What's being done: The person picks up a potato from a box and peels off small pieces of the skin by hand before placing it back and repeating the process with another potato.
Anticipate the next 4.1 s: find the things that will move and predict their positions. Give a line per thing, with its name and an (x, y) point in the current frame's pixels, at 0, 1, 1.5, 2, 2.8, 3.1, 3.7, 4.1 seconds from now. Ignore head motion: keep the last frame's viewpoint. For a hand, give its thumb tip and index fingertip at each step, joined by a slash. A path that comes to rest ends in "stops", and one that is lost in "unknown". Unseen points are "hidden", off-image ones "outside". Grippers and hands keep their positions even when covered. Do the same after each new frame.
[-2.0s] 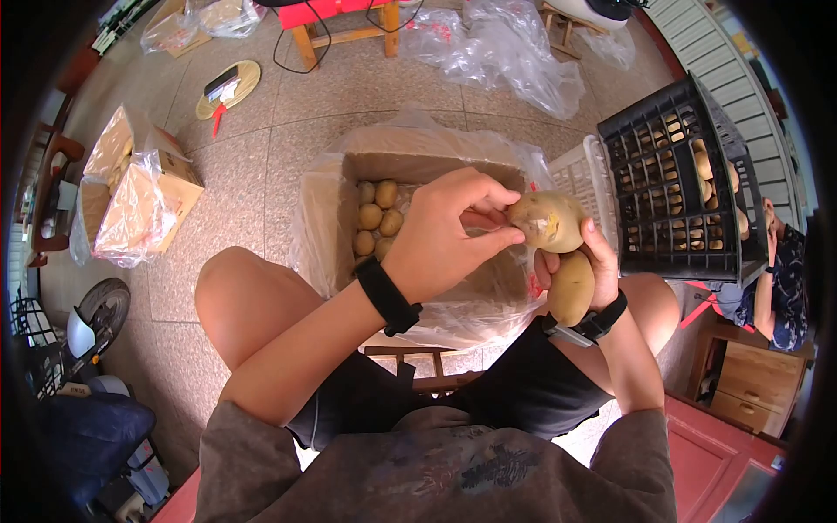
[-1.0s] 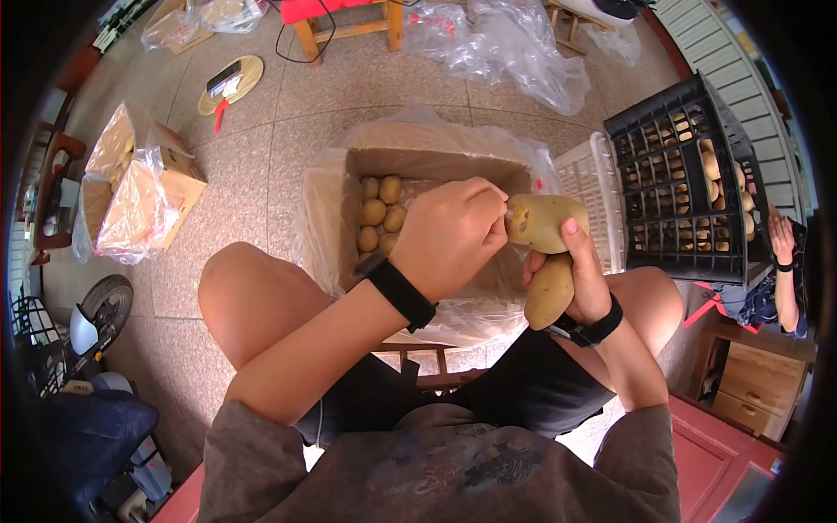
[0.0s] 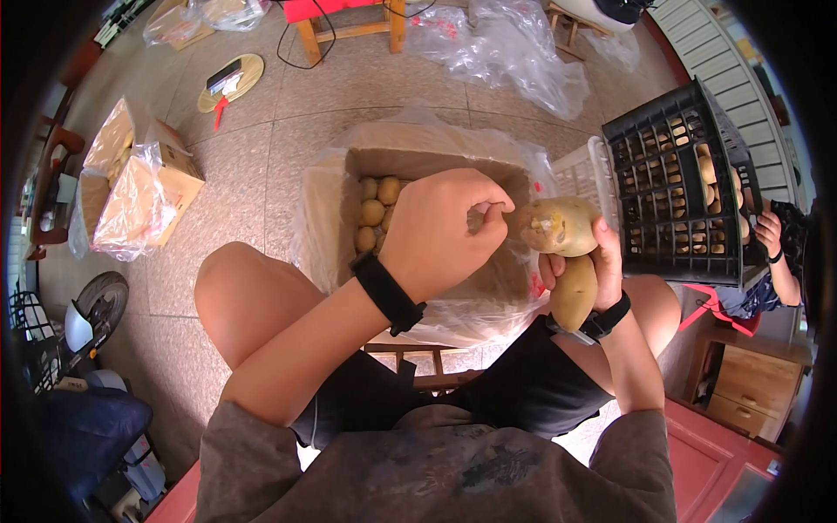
smaller oval potato: (573, 293) (554, 292) (549, 292) (563, 294) (561, 298) (569, 294) stops
left hand: (492, 213)/(501, 205) (504, 235)/(505, 225) (498, 226)/(495, 219) (503, 212)/(505, 205) (504, 214)/(505, 207) (492, 199)/(491, 210) (492, 211)/(503, 212) (499, 225)/(495, 230)
right hand: (608, 213)/(548, 223) (574, 221)/(537, 222) (571, 213)/(530, 232) (592, 218)/(543, 241) (592, 225)/(536, 233) (612, 221)/(550, 206) (605, 220)/(547, 209) (597, 234)/(542, 212)

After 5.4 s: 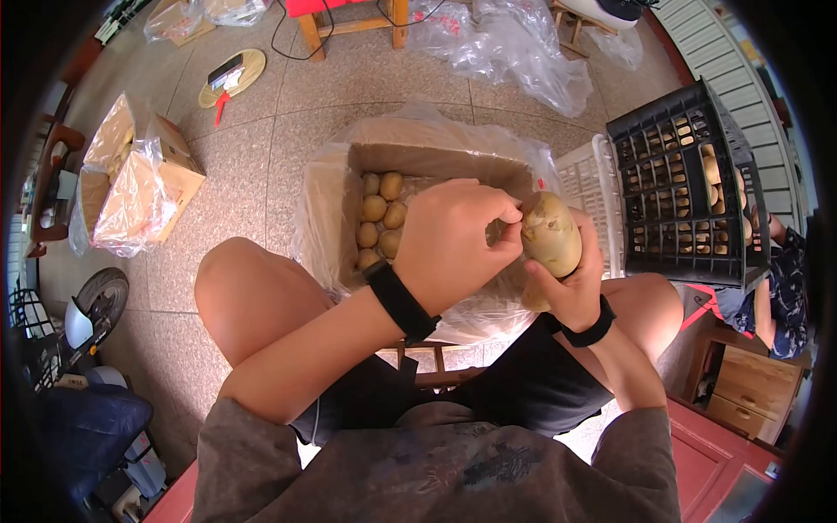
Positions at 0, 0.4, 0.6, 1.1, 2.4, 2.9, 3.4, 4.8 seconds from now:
large potato with damaged skin: (551, 233) (552, 230) (553, 230) (549, 231) (548, 239) (545, 235) (551, 242) (534, 247)
smaller oval potato: (538, 294) (536, 298) (536, 298) (536, 303) (537, 304) (528, 298) (543, 311) (528, 308)
right hand: (523, 261)/(552, 211) (525, 266)/(541, 212) (530, 266)/(544, 212) (528, 268)/(535, 212) (527, 273)/(537, 214) (517, 272)/(536, 207) (554, 285)/(534, 214) (512, 283)/(524, 218)

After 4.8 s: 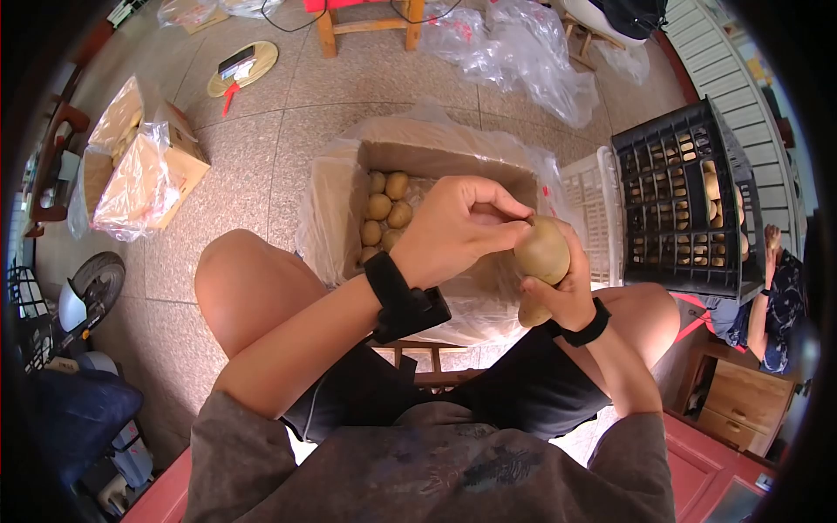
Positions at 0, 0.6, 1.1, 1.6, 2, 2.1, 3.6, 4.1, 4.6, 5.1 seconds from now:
large potato with damaged skin: (543, 250) (541, 247) (545, 250) (543, 256) (547, 255) (551, 254) (556, 250) (561, 248) (571, 228) (562, 235)
smaller oval potato: (535, 309) (531, 299) (529, 296) (531, 299) (532, 302) (533, 303) (535, 303) (544, 309) (556, 301) (549, 308)
right hand: (520, 284)/(534, 221) (517, 274)/(539, 217) (517, 269)/(545, 217) (520, 266)/(547, 223) (519, 282)/(545, 224) (525, 285)/(545, 225) (529, 287)/(545, 220) (550, 291)/(545, 220) (579, 259)/(552, 216) (564, 271)/(540, 220)

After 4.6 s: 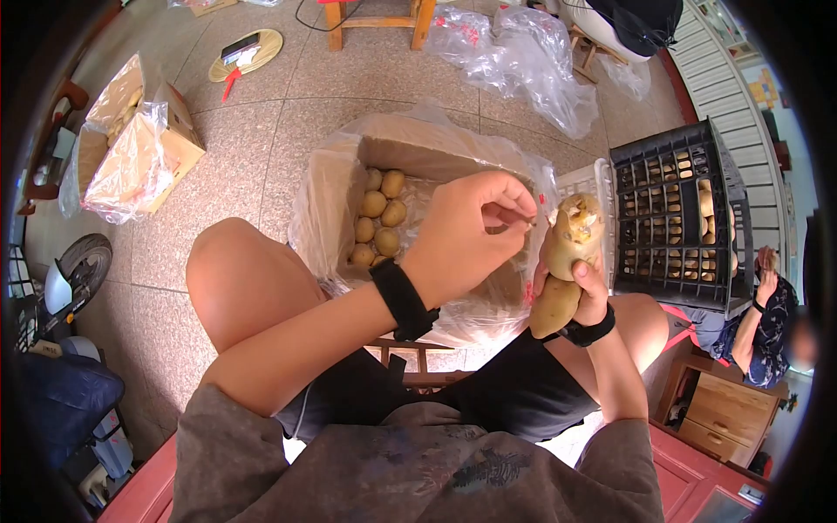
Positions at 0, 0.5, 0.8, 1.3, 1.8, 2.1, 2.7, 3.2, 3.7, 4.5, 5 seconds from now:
large potato with damaged skin: (573, 235) (564, 242) (564, 243) (556, 254) (556, 249) (560, 241) (555, 240) (564, 235) (549, 258) (555, 262) (555, 241)
smaller oval potato: (555, 306) (547, 313) (550, 315) (548, 321) (545, 314) (548, 307) (545, 310) (559, 311) (556, 326) (563, 329) (561, 310)
left hand: (521, 228)/(529, 220) (527, 234)/(522, 227) (530, 222)/(527, 211) (528, 242)/(528, 230) (527, 233)/(522, 224) (526, 234)/(525, 226) (529, 230)/(522, 216) (514, 200)/(506, 192) (522, 211)/(525, 209) (534, 264)/(563, 225) (534, 278)/(532, 222)
right hand: (581, 266)/(554, 223) (566, 277)/(542, 227) (573, 276)/(543, 227) (563, 288)/(535, 232) (561, 282)/(538, 226) (564, 273)/(543, 218) (562, 267)/(540, 219) (584, 259)/(540, 225) (573, 286)/(520, 241) (587, 283)/(528, 253) (595, 257)/(542, 228)

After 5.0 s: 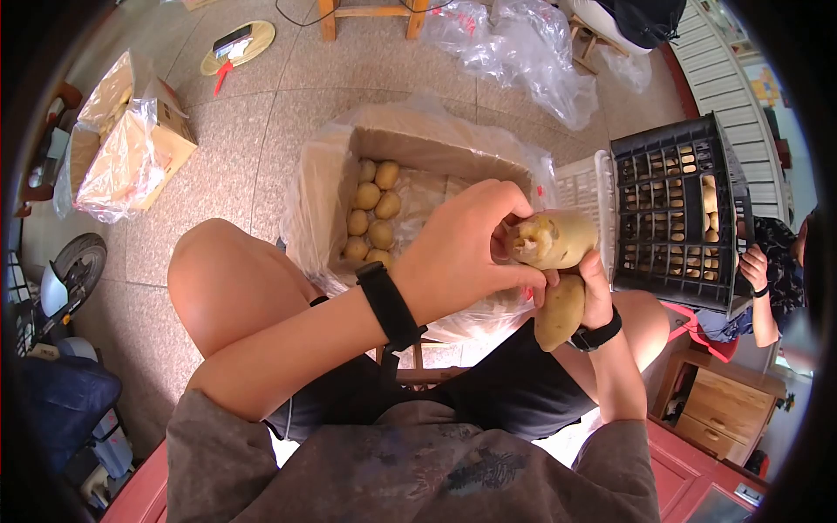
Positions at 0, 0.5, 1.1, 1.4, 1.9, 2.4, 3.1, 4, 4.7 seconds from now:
large potato with damaged skin: (555, 239) (568, 253) (560, 257) (548, 261) (541, 267) (547, 264) (558, 246) (545, 250) (551, 243)
left hand: (531, 279)/(530, 219) (542, 299)/(545, 248) (534, 288)/(542, 278) (523, 284)/(530, 276) (518, 285)/(521, 277) (521, 282)/(526, 275) (523, 274)/(521, 270) (524, 265)/(522, 257) (521, 262)/(520, 252)
right hand: (597, 258)/(540, 224) (621, 236)/(542, 222) (605, 228)/(532, 242) (581, 225)/(525, 251) (569, 227)/(519, 256) (576, 228)/(522, 254) (591, 221)/(542, 245) (576, 223)/(531, 247) (583, 221)/(534, 240)

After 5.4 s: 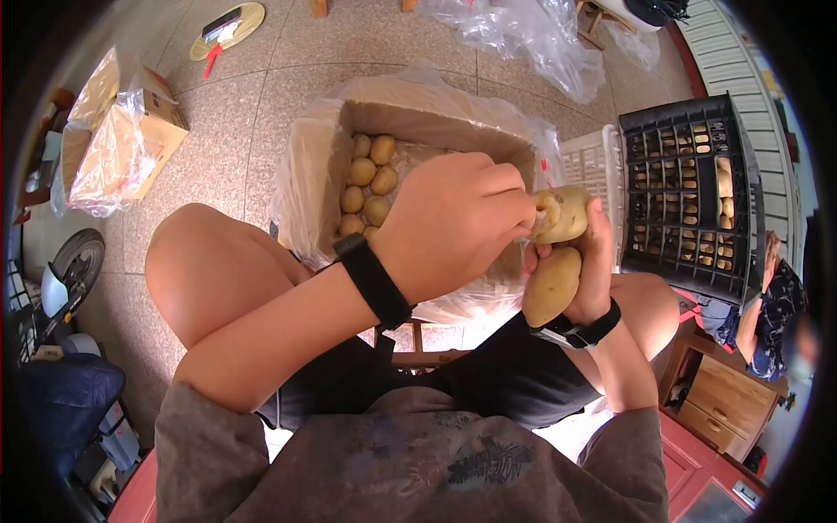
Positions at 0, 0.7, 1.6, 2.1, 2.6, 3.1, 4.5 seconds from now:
large potato with damaged skin: (558, 214) (559, 217) (549, 222) (552, 230) (555, 238) (553, 244) (546, 240)
smaller oval potato: (552, 286) (555, 283) (550, 291) (551, 298) (548, 306) (547, 308) (540, 300)
left hand: (519, 228)/(516, 222) (510, 217)/(508, 213) (504, 201)/(505, 199) (512, 214)/(511, 210) (518, 229)/(513, 219) (512, 244)/(510, 234) (496, 236)/(494, 232)
right hand: (602, 195)/(540, 214) (601, 198)/(543, 217) (591, 201)/(534, 219) (599, 208)/(533, 216) (602, 219)/(529, 213) (598, 231)/(531, 217) (567, 242)/(534, 215)

